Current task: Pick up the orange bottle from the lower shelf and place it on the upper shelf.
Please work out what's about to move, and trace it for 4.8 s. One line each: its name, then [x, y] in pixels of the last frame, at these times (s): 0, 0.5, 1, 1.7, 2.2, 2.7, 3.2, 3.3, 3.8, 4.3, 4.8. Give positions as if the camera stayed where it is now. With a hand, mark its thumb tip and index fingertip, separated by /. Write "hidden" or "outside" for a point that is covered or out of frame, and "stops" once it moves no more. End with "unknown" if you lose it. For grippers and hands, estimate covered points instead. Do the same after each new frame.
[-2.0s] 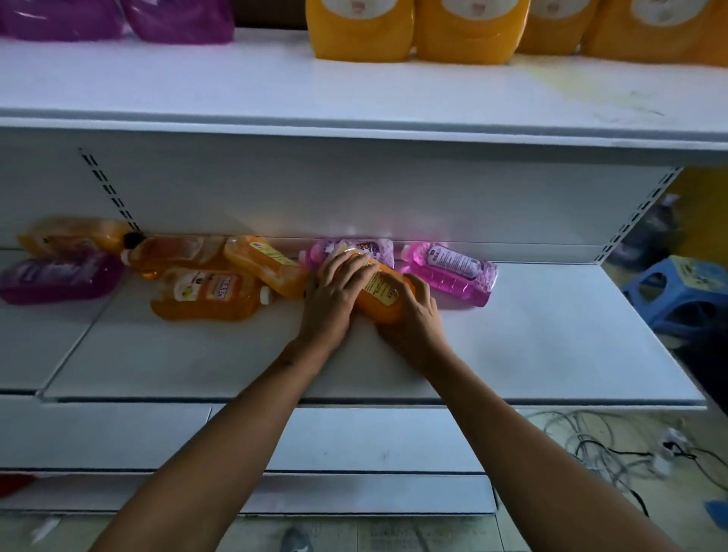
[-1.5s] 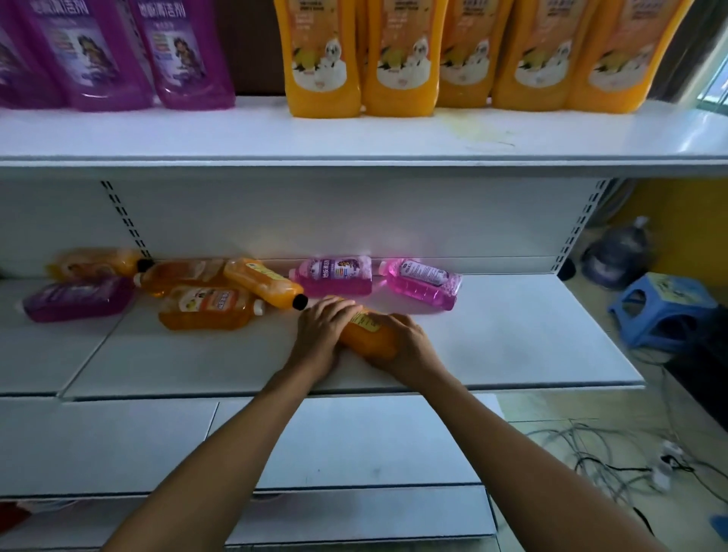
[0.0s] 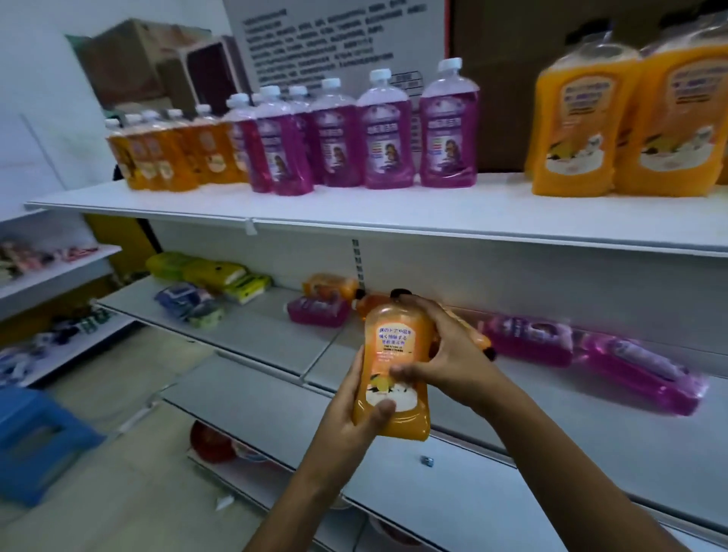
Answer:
orange bottle with black cap: [395, 368] [271, 312] [616, 200] outside outside outside stops
orange bottle with black cap: [464, 331] [464, 331] [464, 331] [464, 331] [464, 331] [464, 331] [464, 331] [464, 331] [464, 331] [466, 340] [471, 313]
left hand: [394, 388]/[371, 347] [257, 353]/[228, 289] [633, 284]/[547, 147] outside outside [674, 322]/[686, 288] [438, 385]/[449, 365] [424, 378]/[433, 358] [435, 327]/[442, 305] [447, 337]/[469, 318] [469, 326]/[471, 307]
right hand: [386, 369]/[402, 299] [240, 318]/[249, 226] [594, 216]/[708, 24] outside outside outside [566, 434]/[558, 393] [537, 418]/[529, 384] [459, 378]/[480, 343] [460, 355]/[483, 334] [477, 300]/[489, 284]

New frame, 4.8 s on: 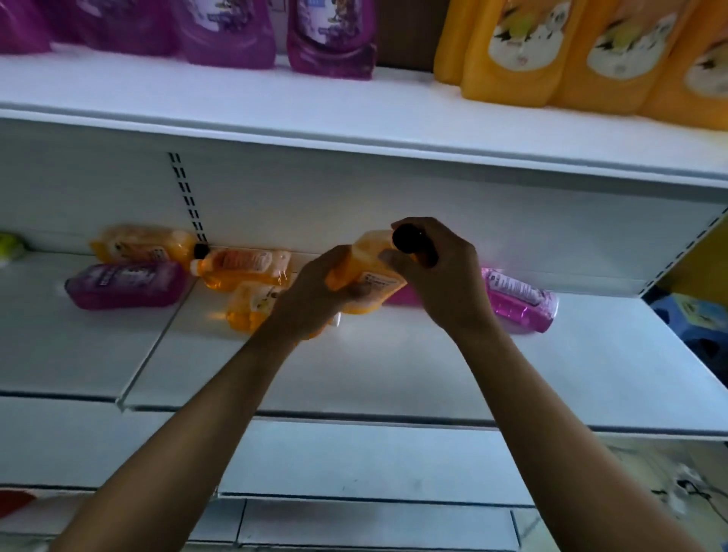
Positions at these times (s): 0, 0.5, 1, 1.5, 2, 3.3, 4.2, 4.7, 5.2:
orange bottle with black cap: [373, 270] [404, 365] [8, 435] hidden hidden outside outside outside outside
left hand: [371, 287]/[370, 261] [392, 367]/[380, 316] unknown
right hand: [384, 255]/[395, 230] [418, 362]/[434, 245] unknown

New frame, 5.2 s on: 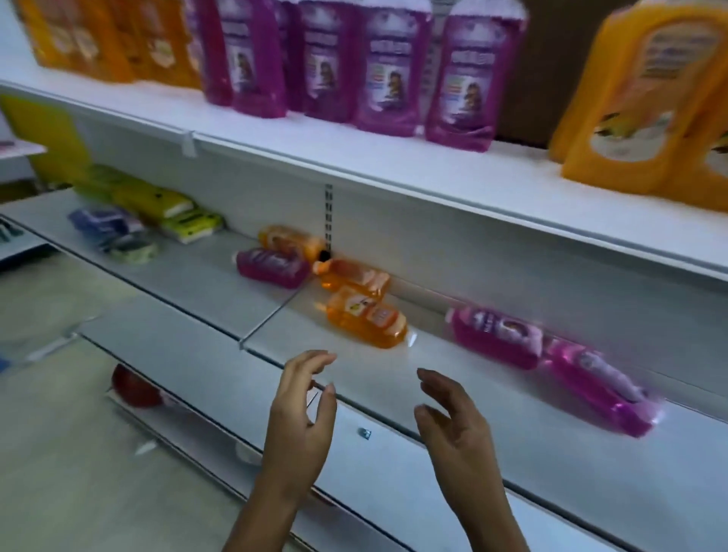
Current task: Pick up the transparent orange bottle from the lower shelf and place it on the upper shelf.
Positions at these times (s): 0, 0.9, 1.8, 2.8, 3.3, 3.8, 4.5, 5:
transparent orange bottle with white cap: [366, 318] [386, 337] [224, 298] outside outside [85, 25] [125, 25] [149, 26]
left hand: [329, 381]/[336, 356] [369, 335]/[387, 306] [126, 303]/[251, 272] outside outside [76, 75]/[86, 3] [83, 51]/[106, 49] [100, 63]/[118, 75]
right hand: [415, 410]/[415, 377] [381, 359]/[402, 323] [212, 302]/[249, 154] outside outside [73, 39]/outside [120, 41]/outside [147, 43]/outside

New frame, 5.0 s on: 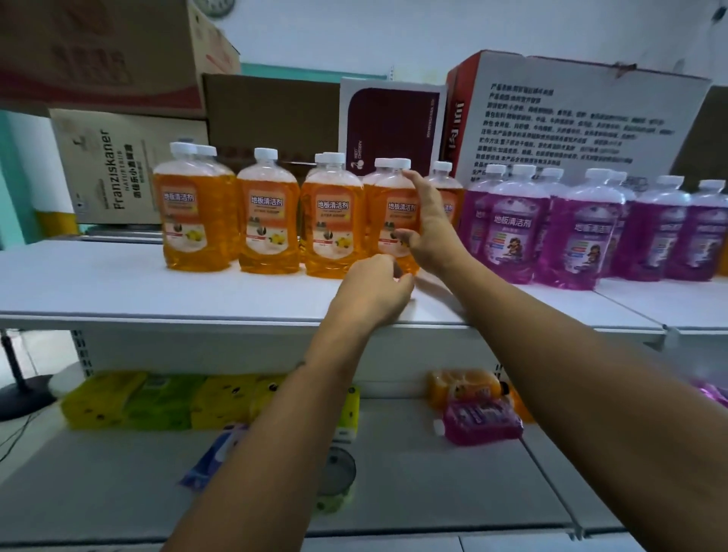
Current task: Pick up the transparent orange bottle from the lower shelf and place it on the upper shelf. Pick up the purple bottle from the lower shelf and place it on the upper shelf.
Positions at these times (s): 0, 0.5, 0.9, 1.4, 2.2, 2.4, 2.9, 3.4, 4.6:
purple bottle with white cap: [480, 421] [480, 421] [480, 421] [480, 421] [495, 459] [514, 482] [681, 529] outside outside
left hand: [410, 269]/[402, 275] [401, 266]/[405, 273] [455, 392]/[475, 371] [473, 450]/[466, 401] [486, 455]/[474, 420] [507, 490]/[478, 454] outside/[643, 492] outside outside
right hand: [402, 235]/[401, 172] [403, 264]/[425, 206] [527, 449]/[528, 404] [513, 457]/[509, 418] [493, 466]/[501, 449] [516, 492]/[519, 465] outside/[709, 507] outside outside

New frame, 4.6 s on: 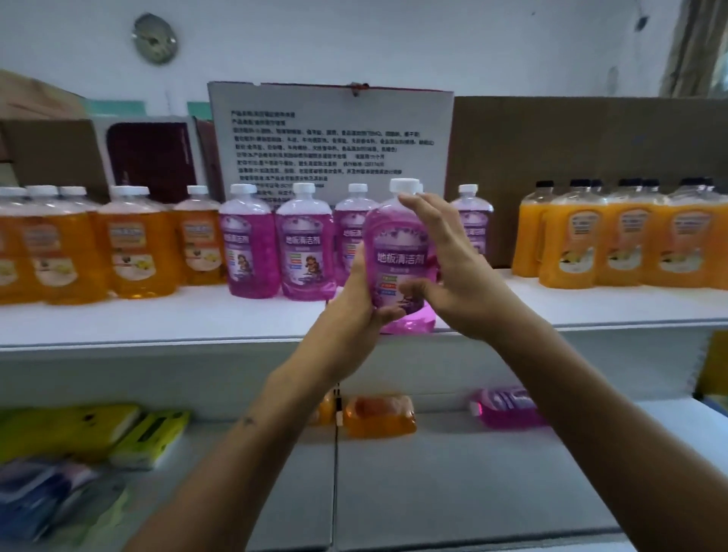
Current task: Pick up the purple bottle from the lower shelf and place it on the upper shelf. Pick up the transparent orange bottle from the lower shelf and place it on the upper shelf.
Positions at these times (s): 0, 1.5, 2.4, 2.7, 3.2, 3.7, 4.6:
purple bottle with white cap: [402, 259] [371, 252] stops
transparent orange bottle with white cap: [378, 417] [378, 417] [378, 417] [372, 417] [371, 427] [369, 444] [647, 452]
left hand: [404, 297]/[380, 231] [362, 290]/[363, 295] [324, 473]/[328, 454] [361, 434]/[349, 413] [359, 444]/[348, 410] [356, 477]/[335, 421] [667, 536]/[588, 400]
right hand: [401, 282]/[399, 199] [463, 321]/[456, 283] [401, 440]/[400, 425] [379, 407]/[382, 407] [397, 444]/[394, 408] [378, 475]/[385, 454] [648, 486]/outside

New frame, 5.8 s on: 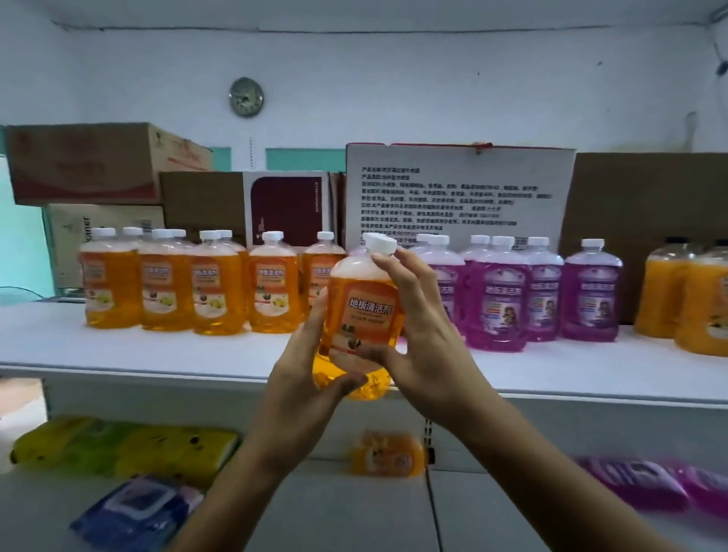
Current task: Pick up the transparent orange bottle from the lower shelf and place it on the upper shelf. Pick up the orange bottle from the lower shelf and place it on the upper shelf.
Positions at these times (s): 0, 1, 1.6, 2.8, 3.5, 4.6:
transparent orange bottle with white cap: [361, 321] [327, 286] [323, 304] [323, 304] [323, 304] hidden
orange bottle with black cap: [389, 455] [389, 455] [389, 455] [389, 455] [391, 484] outside
left hand: [367, 372]/[330, 285] [325, 335]/[314, 336] [309, 330]/[316, 315] [367, 481]/[364, 439] [376, 503]/[369, 467] outside
right hand: [360, 341]/[369, 254] [324, 286]/[324, 235] [328, 301]/[328, 242] [387, 502]/[416, 467] [383, 518]/[426, 470] outside

